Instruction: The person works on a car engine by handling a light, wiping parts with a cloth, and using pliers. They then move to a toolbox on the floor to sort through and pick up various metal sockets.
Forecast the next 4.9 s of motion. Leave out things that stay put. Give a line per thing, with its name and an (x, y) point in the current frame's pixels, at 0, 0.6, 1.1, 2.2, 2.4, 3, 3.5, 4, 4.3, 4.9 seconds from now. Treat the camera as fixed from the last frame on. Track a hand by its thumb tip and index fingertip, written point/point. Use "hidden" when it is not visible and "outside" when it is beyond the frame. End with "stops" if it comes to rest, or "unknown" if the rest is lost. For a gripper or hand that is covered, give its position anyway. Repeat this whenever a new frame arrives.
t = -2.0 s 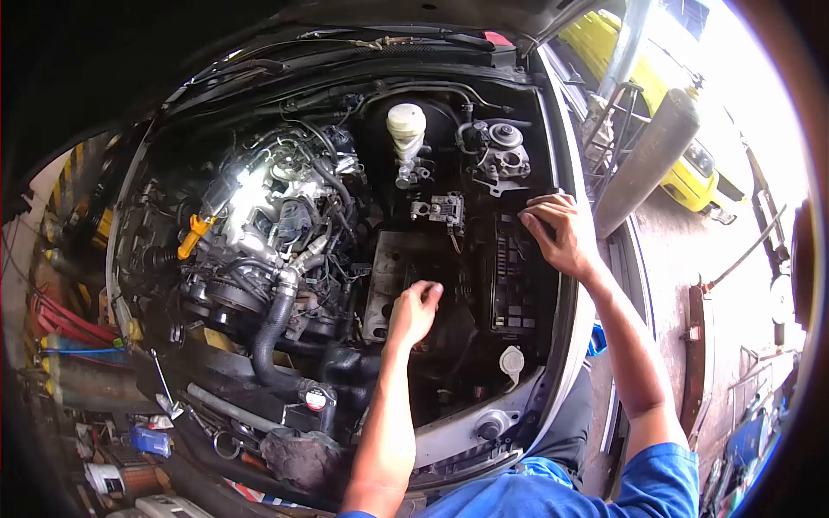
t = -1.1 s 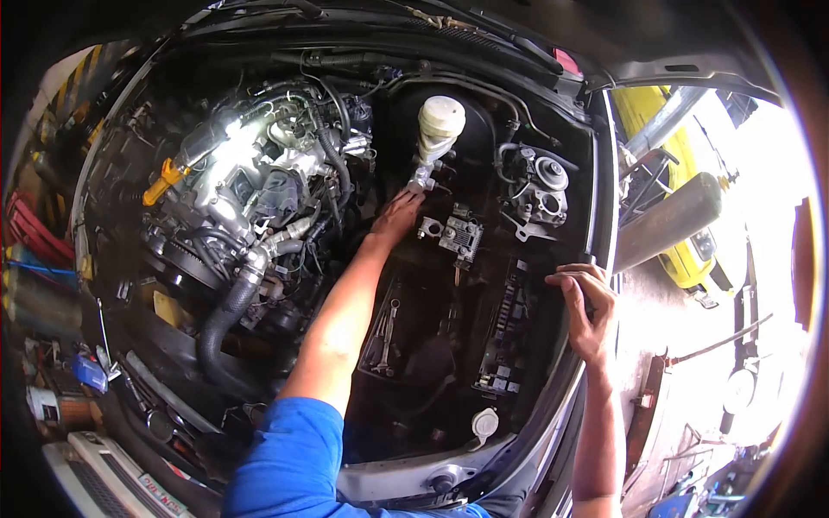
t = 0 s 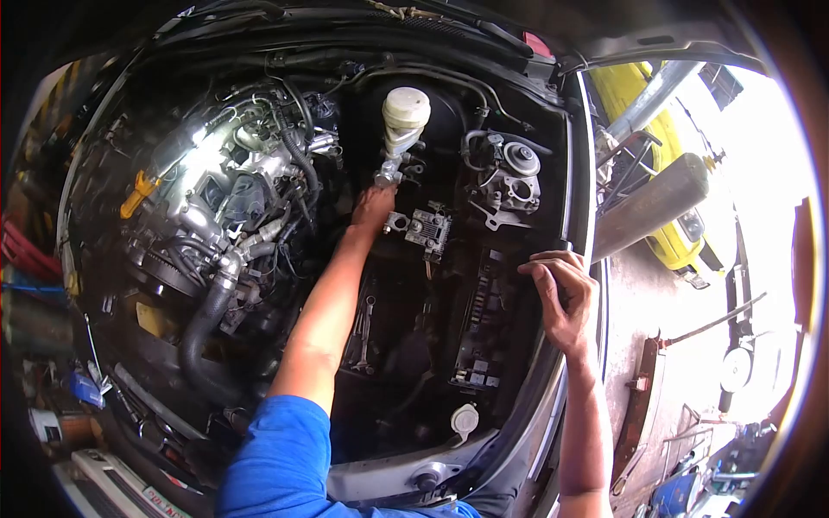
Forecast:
short black rubber hose: hidden (341, 181) (353, 173) (353, 173) (357, 173) (347, 147) (361, 134) (349, 133) stops
left hand: (393, 190)/(391, 188) (362, 179)/(357, 180) (384, 246)/(386, 237) (386, 343)/(372, 325) (377, 351)/(368, 340) (391, 353)/(379, 346) (391, 356)/(378, 354) (368, 301)/(374, 299) (344, 186)/(346, 195) (368, 153)/(373, 149)
right hand: (538, 267)/(531, 268) (535, 268)/(533, 271) (534, 270)/(531, 275) (495, 228)/(486, 227) (354, 202)/(366, 189) (340, 158)/(351, 144) (356, 144)/(363, 132) (348, 133)/(352, 139) (349, 134)/(352, 138) (351, 143)/(352, 144)

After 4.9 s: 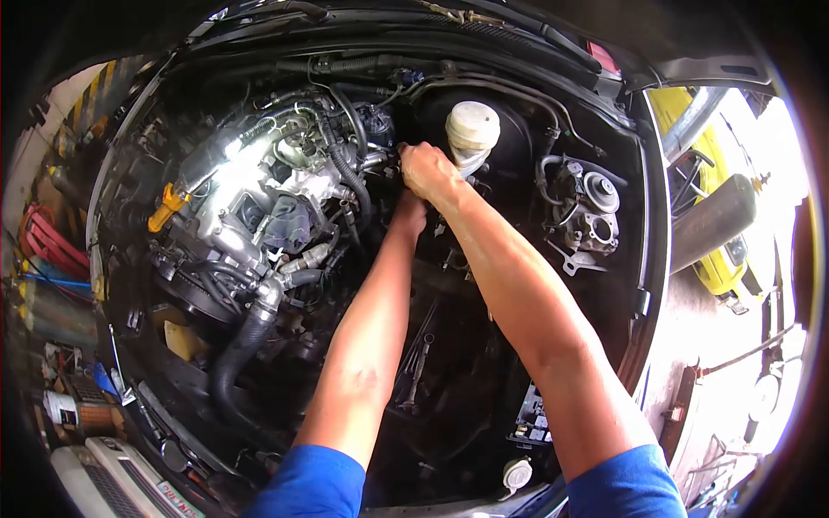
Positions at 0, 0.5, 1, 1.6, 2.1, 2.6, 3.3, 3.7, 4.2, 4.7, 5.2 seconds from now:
long metal pliers: hidden hidden hidden hidden hidden hidden hidden hidden (153, 500) (189, 429) (101, 420)
short black rubber hose: (400, 155) (403, 157) (400, 156) (404, 159) (404, 157) (403, 153) (408, 158) (391, 176) (391, 173) stops
left hand: (425, 174)/(430, 169) (425, 164)/(430, 165) (428, 169)/(435, 158) (434, 177)/(438, 175) (435, 172)/(438, 171) (434, 169)/(434, 168) (428, 182)/(430, 175) (396, 213)/(400, 203) outside/(205, 505) (163, 397)/(160, 398) (106, 430)/(96, 412)
right hand: (408, 163)/(409, 163) (412, 166)/(412, 162) (411, 167)/(412, 166) (406, 153)/(414, 162) (411, 167)/(414, 164) (408, 167)/(410, 161) (406, 162)/(411, 153) (379, 182)/(393, 172) outside/(438, 501) outside outside

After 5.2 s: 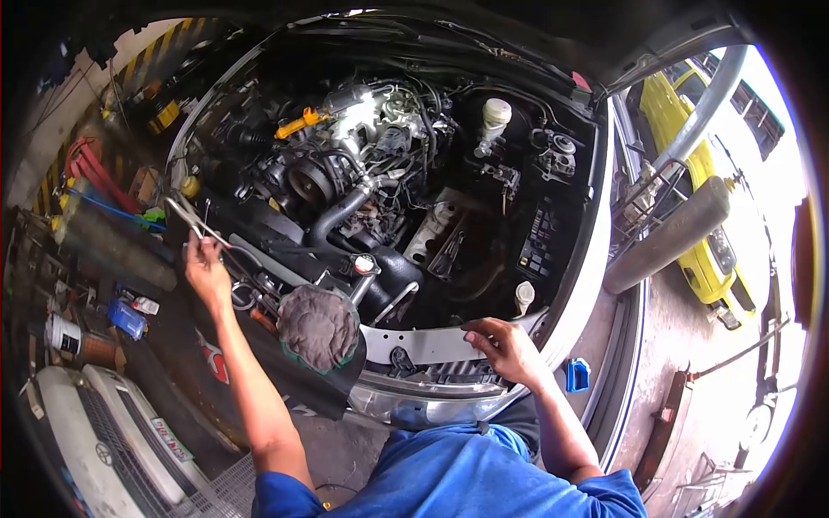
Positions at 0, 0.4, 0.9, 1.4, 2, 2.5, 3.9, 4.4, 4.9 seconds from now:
long metal pliers: (203, 231) (271, 179) (463, 198) (462, 121) (461, 106) (453, 105) (463, 112) (428, 143) (247, 255)
left hand: (205, 239)/(197, 228) (269, 198)/(272, 174) (469, 208)/(462, 199) (462, 194)/(457, 183) (463, 219)/(460, 214) (464, 218)/(461, 214) (470, 224)/(466, 224) (475, 229)/(468, 231) (472, 235)/(464, 238)
right hand: (470, 335)/(468, 330) (402, 314)/(422, 244) (498, 271)/(499, 222) (496, 152)/(502, 134) (494, 120)/(477, 102) (476, 118)/(467, 101) (485, 113)/(484, 102) (471, 151)/(478, 156) (278, 287)/(286, 254)

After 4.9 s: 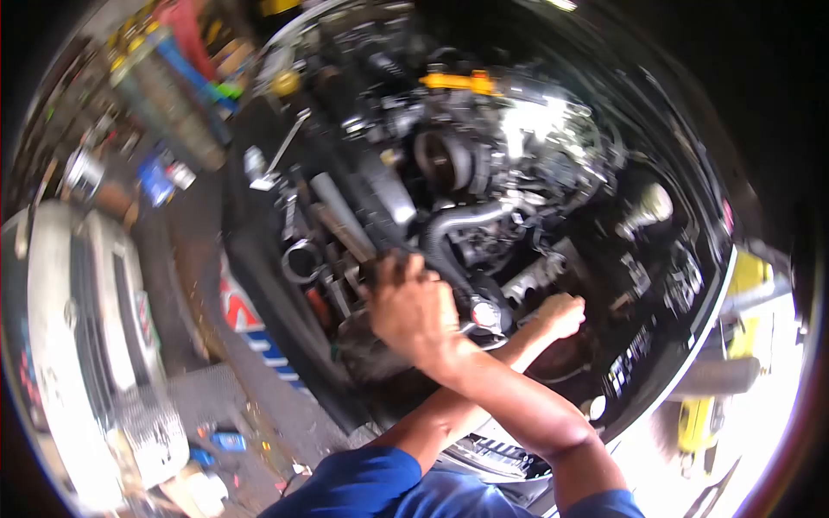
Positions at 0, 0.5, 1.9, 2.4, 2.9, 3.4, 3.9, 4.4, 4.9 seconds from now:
long metal pliers: (352, 243) (337, 233) (337, 233) (337, 233) (337, 233) (337, 233) (337, 233) (337, 233) (332, 242)
left hand: (581, 318)/(571, 314) (573, 293)/(565, 287) (623, 209)/(612, 207) (618, 202)/(614, 203) (616, 202)/(610, 197) (620, 205)/(614, 207) (625, 205)/(618, 209) (535, 232)/(526, 219) (355, 229)/(320, 213)
right hand: (369, 291)/(398, 253) (579, 289)/(583, 281) (610, 184)/(609, 184) (614, 189)/(610, 188) (612, 187)/(609, 185) (614, 189)/(612, 187) (614, 190)/(613, 188) (629, 264)/(624, 255) (450, 417)/(456, 386)

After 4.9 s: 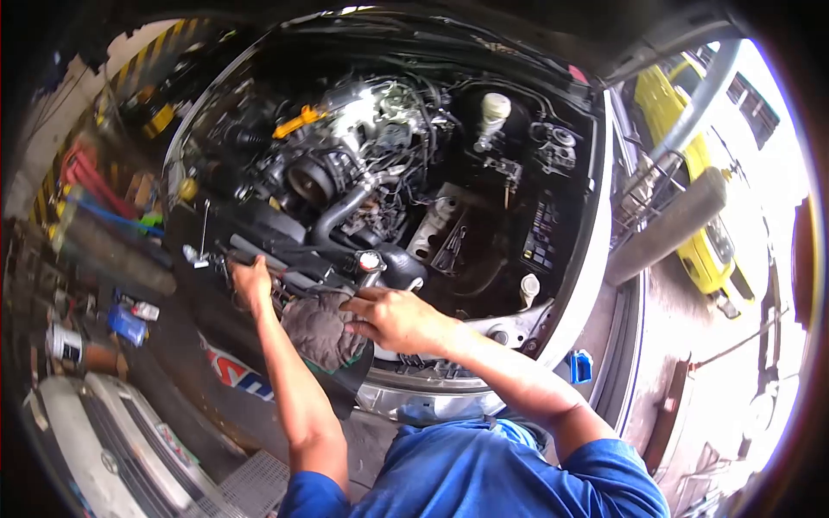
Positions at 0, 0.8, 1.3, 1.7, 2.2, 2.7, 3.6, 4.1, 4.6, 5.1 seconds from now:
long metal pliers: (253, 272) (408, 198) (489, 106) (469, 102) (459, 103) (449, 94) (453, 89) (457, 89) (458, 90) (506, 112)
left hand: (262, 255)/(238, 258) (396, 190)/(382, 176) (461, 200)/(461, 203) (463, 224)/(457, 231) (465, 223)/(460, 231) (466, 224)/(461, 231) (469, 223)/(462, 231) (469, 225)/(462, 231) (469, 226)/(463, 231) (471, 204)/(465, 215)
right hand: (352, 330)/(350, 309) (449, 250)/(449, 205) (513, 120)/(511, 109) (486, 111)/(487, 100) (476, 118)/(481, 108) (463, 104)/(461, 92) (475, 81)/(474, 81) (474, 79)/(475, 77) (475, 84)/(473, 71) (521, 124)/(522, 116)

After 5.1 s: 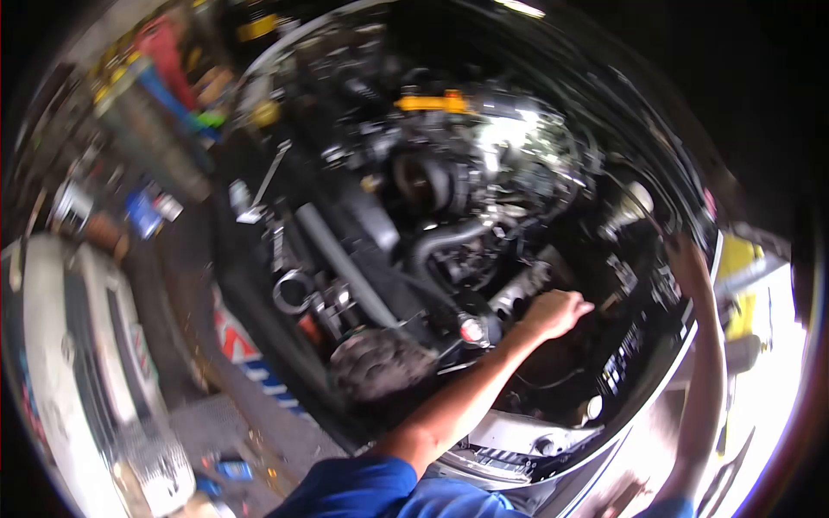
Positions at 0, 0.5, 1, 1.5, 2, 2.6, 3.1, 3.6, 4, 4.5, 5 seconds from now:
work light with yellow handle: (470, 104) (470, 104) (470, 104) (470, 104) (473, 100) (436, 77) (307, 135) (347, 138) (360, 144) stops
long metal pliers: (658, 227) (379, 286) (329, 279) stops
left hand: (587, 305)/(573, 309) (455, 419)/(445, 404) (377, 408)/(380, 398) (529, 203)/(520, 186) (469, 117)/(479, 82) (435, 89)/(446, 56) (318, 149)/(307, 109) (351, 151)/(347, 109) (454, 236)/(447, 200) (455, 431)/(465, 405) (550, 307)/(556, 299)
right hand: (664, 247)/(665, 236) (408, 325)/(415, 306) (403, 352)/(428, 325) (566, 448)/(583, 430) (571, 449)/(579, 434) (570, 451)/(575, 437) (573, 448)/(578, 437) stops

